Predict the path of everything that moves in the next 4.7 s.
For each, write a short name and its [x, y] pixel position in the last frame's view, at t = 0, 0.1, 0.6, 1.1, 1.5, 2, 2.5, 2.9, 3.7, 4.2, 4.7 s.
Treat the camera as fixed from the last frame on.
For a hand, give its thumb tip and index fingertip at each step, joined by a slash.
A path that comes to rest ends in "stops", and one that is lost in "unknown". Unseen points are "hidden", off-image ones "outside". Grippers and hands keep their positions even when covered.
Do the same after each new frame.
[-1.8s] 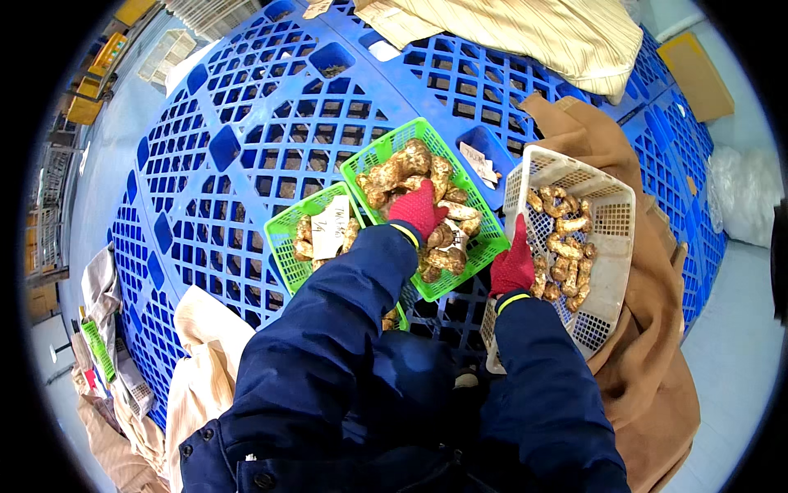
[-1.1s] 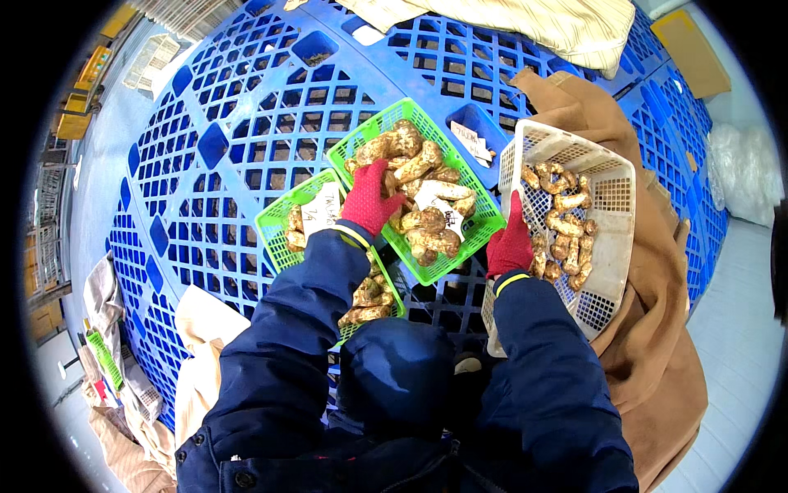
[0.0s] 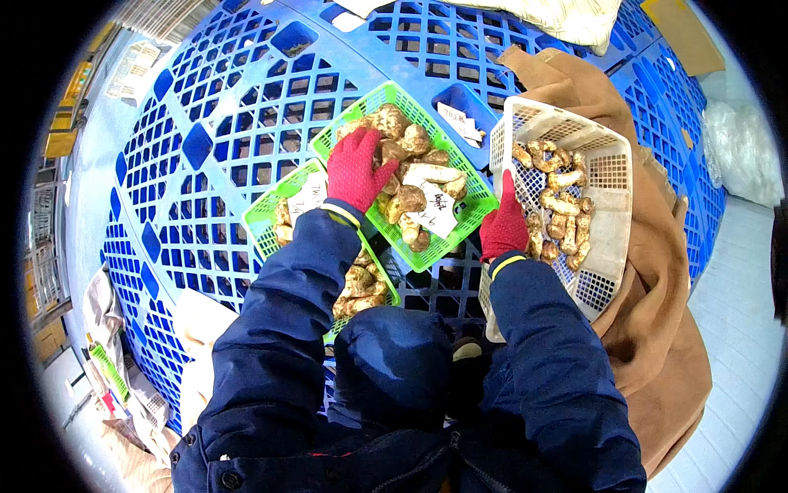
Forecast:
white paper label marked 9-12: [432, 203] [432, 203] [452, 213] [452, 195] stops
slender mushroom with round brown cap: hidden hidden hidden hidden hidden [413, 207] [413, 224] [387, 215] [341, 206] [321, 236] [309, 247]
left hand: [411, 163]/[399, 136] [439, 184]/[439, 163] [439, 209]/[448, 203] [441, 186]/[437, 177] [439, 238]/[426, 231] [407, 230]/[407, 216] [379, 230]/[391, 224] [379, 242]/[398, 211] [344, 190]/[359, 193] [337, 252]/[333, 238] [317, 251]/[311, 231]

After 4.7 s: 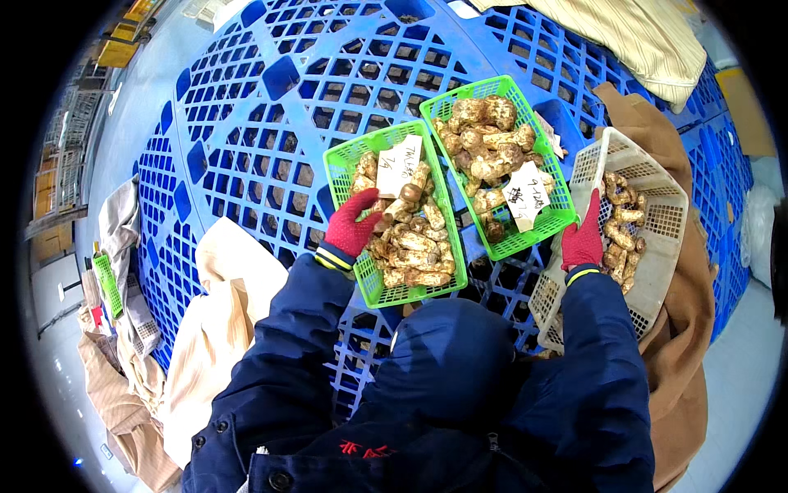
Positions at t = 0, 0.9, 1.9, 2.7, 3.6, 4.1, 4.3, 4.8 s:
handful of brown mushrooms: hidden hidden [463, 234] [508, 207] stops
white paper label marked 7: [398, 166] [398, 166] [398, 166] [402, 162] [415, 238] stops
thick mushroom with dark cap: hidden hidden hidden hidden hidden [400, 186] [415, 196] [496, 211]
left hand: [384, 217]/[381, 196] [408, 251]/[420, 232] [468, 236]/[472, 215] [392, 185]/[375, 163] [396, 173]/[398, 154] [393, 197]/[402, 178] [403, 194]/[429, 185] [492, 224]/[484, 206]

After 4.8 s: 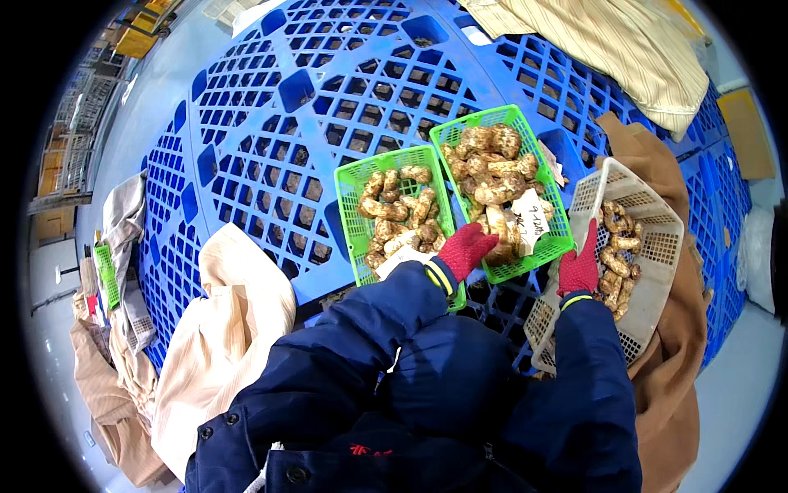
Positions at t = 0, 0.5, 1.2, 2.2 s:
short mottled mushroom: [373, 187] [375, 182] [377, 174] [517, 220]
left hand: [493, 247]/[486, 230] [360, 202]/[365, 182] [383, 179]/[370, 171] [520, 223]/[512, 224]

